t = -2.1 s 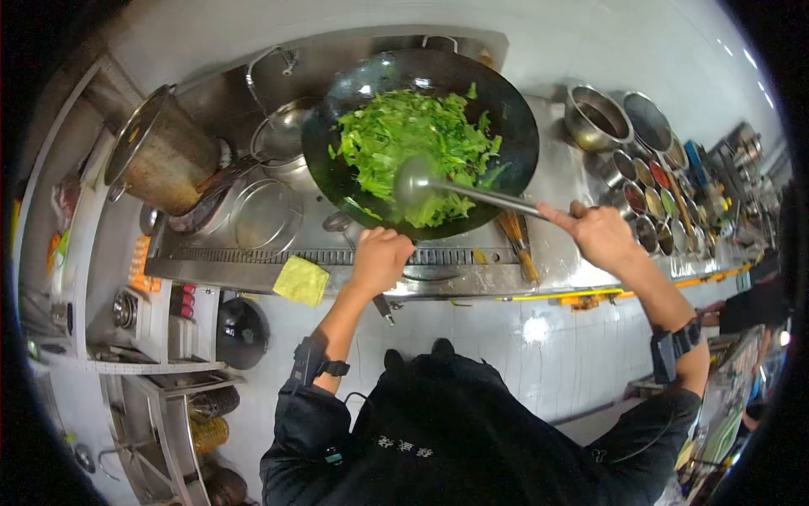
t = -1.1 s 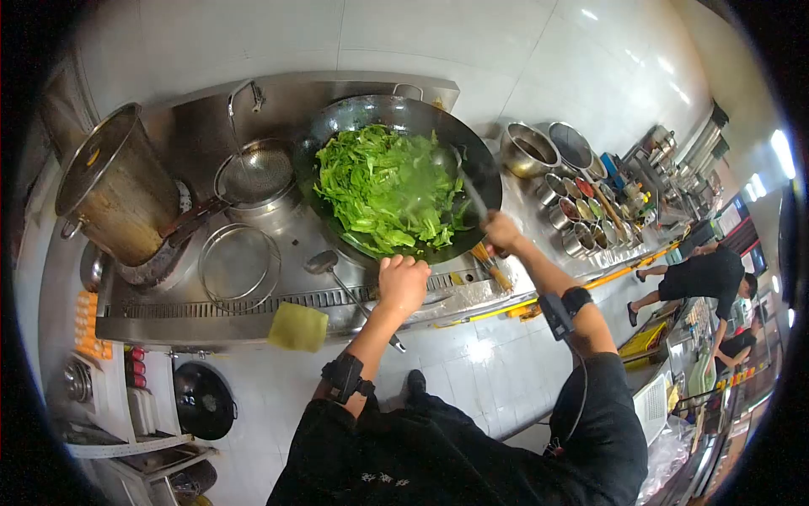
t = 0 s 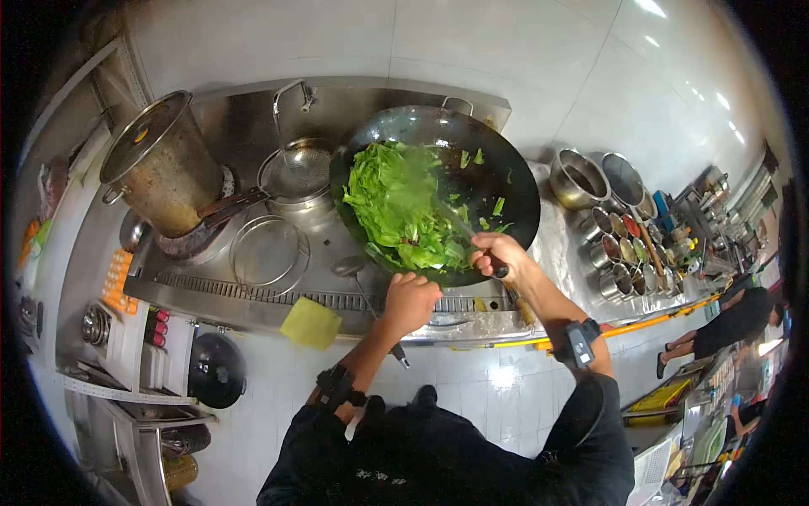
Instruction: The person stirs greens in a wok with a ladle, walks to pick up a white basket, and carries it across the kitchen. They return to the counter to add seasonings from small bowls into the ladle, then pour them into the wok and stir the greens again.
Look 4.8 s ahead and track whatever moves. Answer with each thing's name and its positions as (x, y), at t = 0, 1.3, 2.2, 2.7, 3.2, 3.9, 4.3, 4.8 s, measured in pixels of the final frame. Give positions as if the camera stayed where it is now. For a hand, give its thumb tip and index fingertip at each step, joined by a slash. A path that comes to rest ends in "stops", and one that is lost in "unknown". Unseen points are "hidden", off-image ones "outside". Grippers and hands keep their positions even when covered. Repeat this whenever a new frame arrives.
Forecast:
black wok: (435, 195) (429, 194) (463, 199) (435, 197) (439, 199) (483, 220) (483, 225) (472, 246)
long steel ladle: (455, 224) (465, 154) (528, 251) (495, 193) (492, 243) (471, 276) stops
chopped leafy greens: (402, 209) (417, 204) (438, 199) (425, 201) (426, 203) (450, 224) stops
left hand: (438, 296)/(434, 297) (431, 299)/(432, 298) (438, 295)/(434, 296) (435, 295)/(430, 296) (436, 294)/(430, 295) (436, 293)/(427, 292) (436, 283)/(422, 281) (437, 278)/(428, 268)
right hand: (476, 239)/(478, 241) (474, 191)/(479, 184) (609, 279)/(597, 260) (543, 241)/(537, 224) (528, 303)/(523, 272) (487, 417)/(482, 419) (489, 438)/(494, 432) (445, 489)/(452, 487)

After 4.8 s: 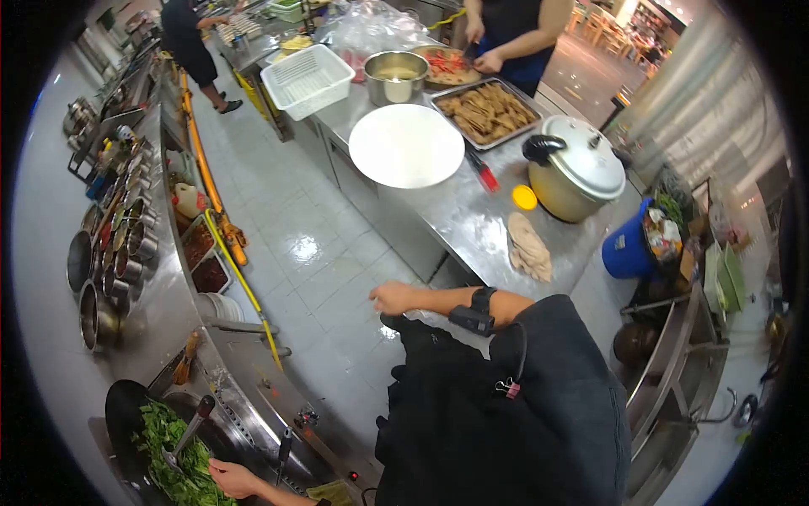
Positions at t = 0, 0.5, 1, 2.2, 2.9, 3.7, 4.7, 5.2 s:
black wok: (171, 449) (171, 448) (169, 436) (163, 475) (156, 470) hidden hidden hidden
white plastic basket: (307, 80) (307, 80) (307, 80) (307, 80) (307, 80) (307, 78) (604, 114) (659, 338)
beige rag: (528, 247) (521, 239) (434, 227) (486, 217) (491, 218) (507, 231) stops
left hand: (209, 460)/(212, 465) (209, 459)/(211, 463) (208, 460)/(214, 466) (212, 460)/(218, 464) (240, 431)/(229, 427) (264, 258)/(260, 248) (399, 237)/(411, 231) (528, 225)/(526, 217)
right hand: (377, 308)/(372, 300) (518, 256)/(526, 241) (435, 246)/(432, 231) (480, 221)/(478, 214) (504, 232)/(503, 217) (313, 99)/(316, 108) (621, 234)/(621, 222) (630, 395)/(630, 391)

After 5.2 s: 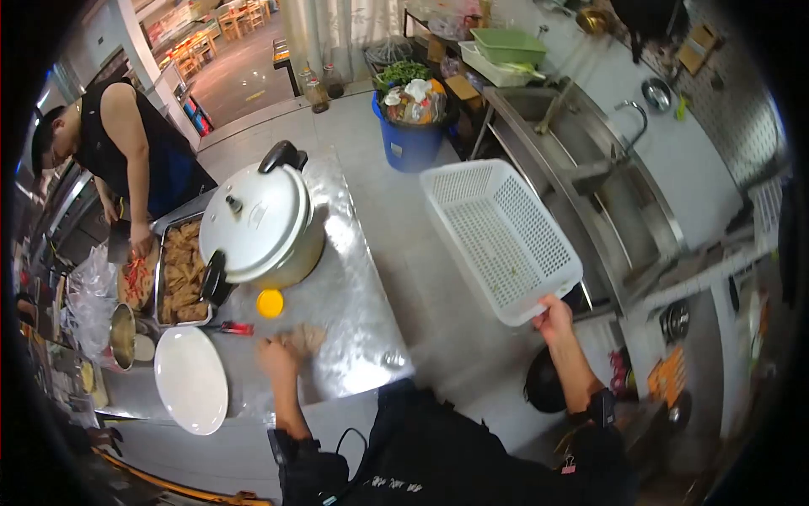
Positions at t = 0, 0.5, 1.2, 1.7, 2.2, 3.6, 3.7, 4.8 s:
white plastic basket: (501, 238) (424, 124) (315, 45) (275, 41) (170, 105) (64, 228) (63, 232) (39, 273)
left hand: (289, 338)/(282, 334) (430, 196)/(426, 191) (340, 79)/(340, 82) (264, 80)/(263, 84) (191, 97)/(190, 102) (90, 272)/(90, 270) (80, 278)/(81, 277) (51, 291)/(52, 293)
right hand: (542, 297)/(538, 289) (472, 180)/(470, 180) (353, 76)/(349, 79) (306, 59)/(306, 59) (199, 106)/(198, 111) (78, 223)/(80, 226) (76, 227)/(77, 230) (46, 267)/(47, 268)

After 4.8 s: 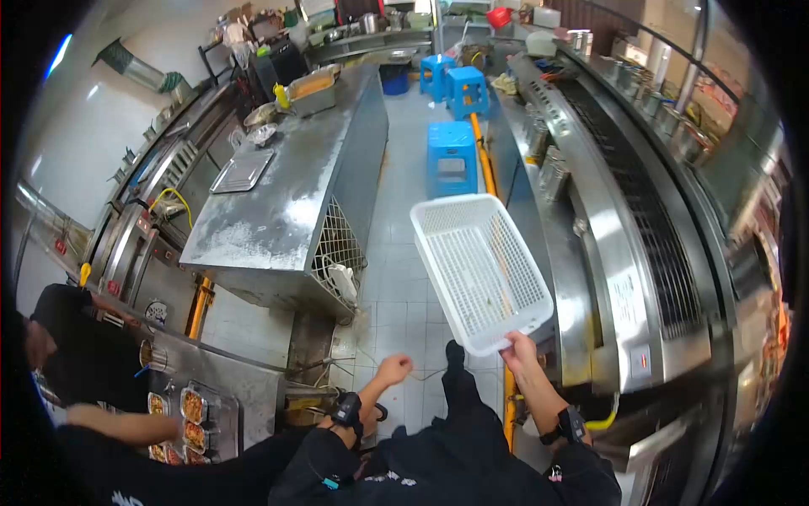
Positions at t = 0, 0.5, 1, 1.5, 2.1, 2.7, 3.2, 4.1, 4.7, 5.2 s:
white plastic basket: (480, 272) (385, 126) (434, 81) (422, 59) (420, 33) (410, 2) hidden hidden hidden hidden
left hand: (410, 364)/(409, 363) (357, 210)/(357, 211) (395, 106)/(395, 108) (389, 72)/(388, 74) (386, 60)/(385, 61) (385, 52)/(384, 53) (416, 69)/(417, 72) (449, 94)/(450, 96) (447, 127)/(447, 128) (450, 215)/(452, 219)
right hand: (506, 334)/(505, 320) (419, 155)/(417, 154) (443, 103)/(446, 104) (432, 70)/(434, 72) (424, 41)/(425, 42) (400, 16)/(400, 17) (394, 56)/(392, 58) (402, 81)/(400, 83) (403, 132)/(402, 136) (375, 231)/(376, 234)

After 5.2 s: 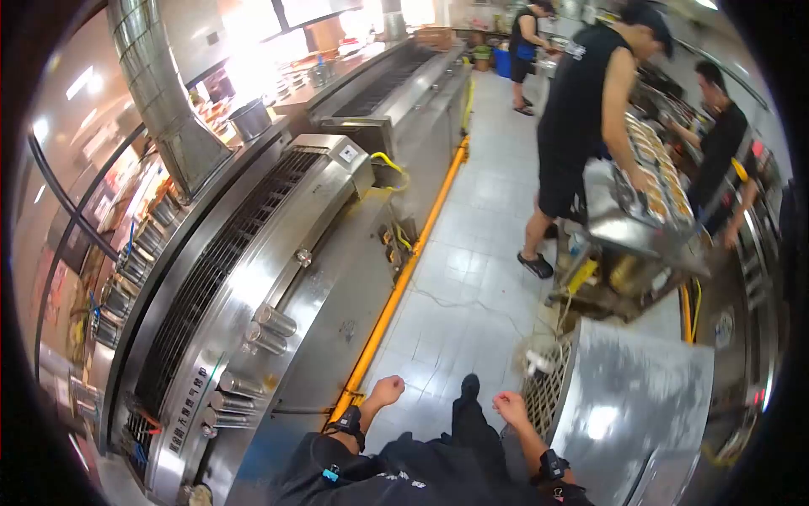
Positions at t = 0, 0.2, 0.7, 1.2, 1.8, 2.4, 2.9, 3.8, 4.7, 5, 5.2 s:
left hand: (401, 387)/(401, 387) (401, 363)/(398, 364) (412, 281)/(410, 283) (446, 162)/(442, 165) (465, 119)/(464, 122) (481, 75)/(480, 77) (472, 64)/(471, 66) (469, 60)/(469, 60) (521, 50)/(520, 50) (541, 56)/(540, 56) (560, 59)/(560, 60)
right hand: (496, 397)/(495, 398) (489, 322)/(489, 325) (476, 196)/(478, 199) (495, 144)/(496, 148) (533, 121)/(532, 122) (516, 92)/(516, 93) (488, 63)/(488, 65) (512, 56)/(512, 57) (547, 46)/(547, 47) (560, 56)/(559, 57) (571, 56)/(571, 57)

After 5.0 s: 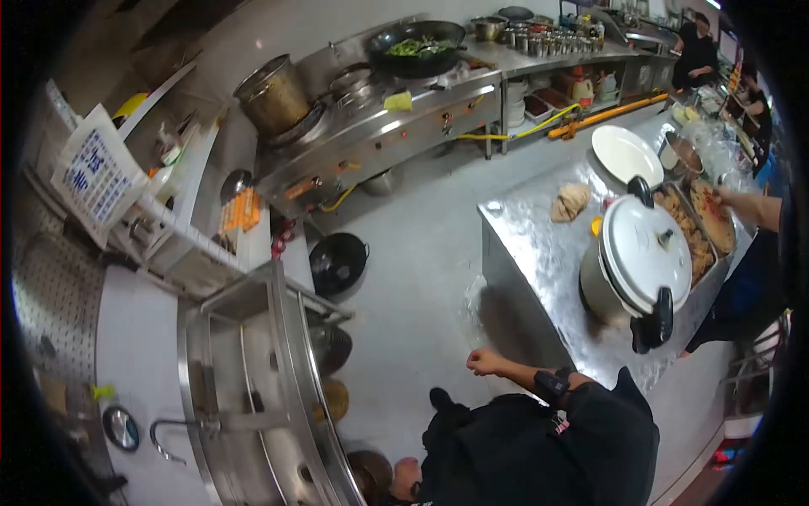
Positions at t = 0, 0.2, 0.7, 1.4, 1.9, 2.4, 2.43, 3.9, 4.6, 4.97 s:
long steel ladle: hidden (448, 51) (448, 51) (448, 51) (451, 42) (420, 36) (416, 39) (450, 35) (448, 26) (427, 34)
chopped leafy greens: (416, 48) (416, 48) (416, 48) (416, 48) (416, 48) (415, 50) (414, 50) (424, 33) (416, 34) (415, 55)
left hand: (413, 460)/(416, 462) (368, 384)/(371, 385) (371, 258)/(370, 258) (407, 106)/(405, 98) (420, 62)/(413, 57) (436, 52)/(435, 52) stops
right hand: (464, 364)/(465, 366) (455, 302)/(456, 304) (434, 164)/(436, 167) (493, 61)/(495, 61) (469, 38)/(465, 34) (426, 33)/(428, 36) (426, 36)/(428, 38) (468, 19)/(470, 22) (464, 14)/(467, 15) (434, 37)/(436, 39)

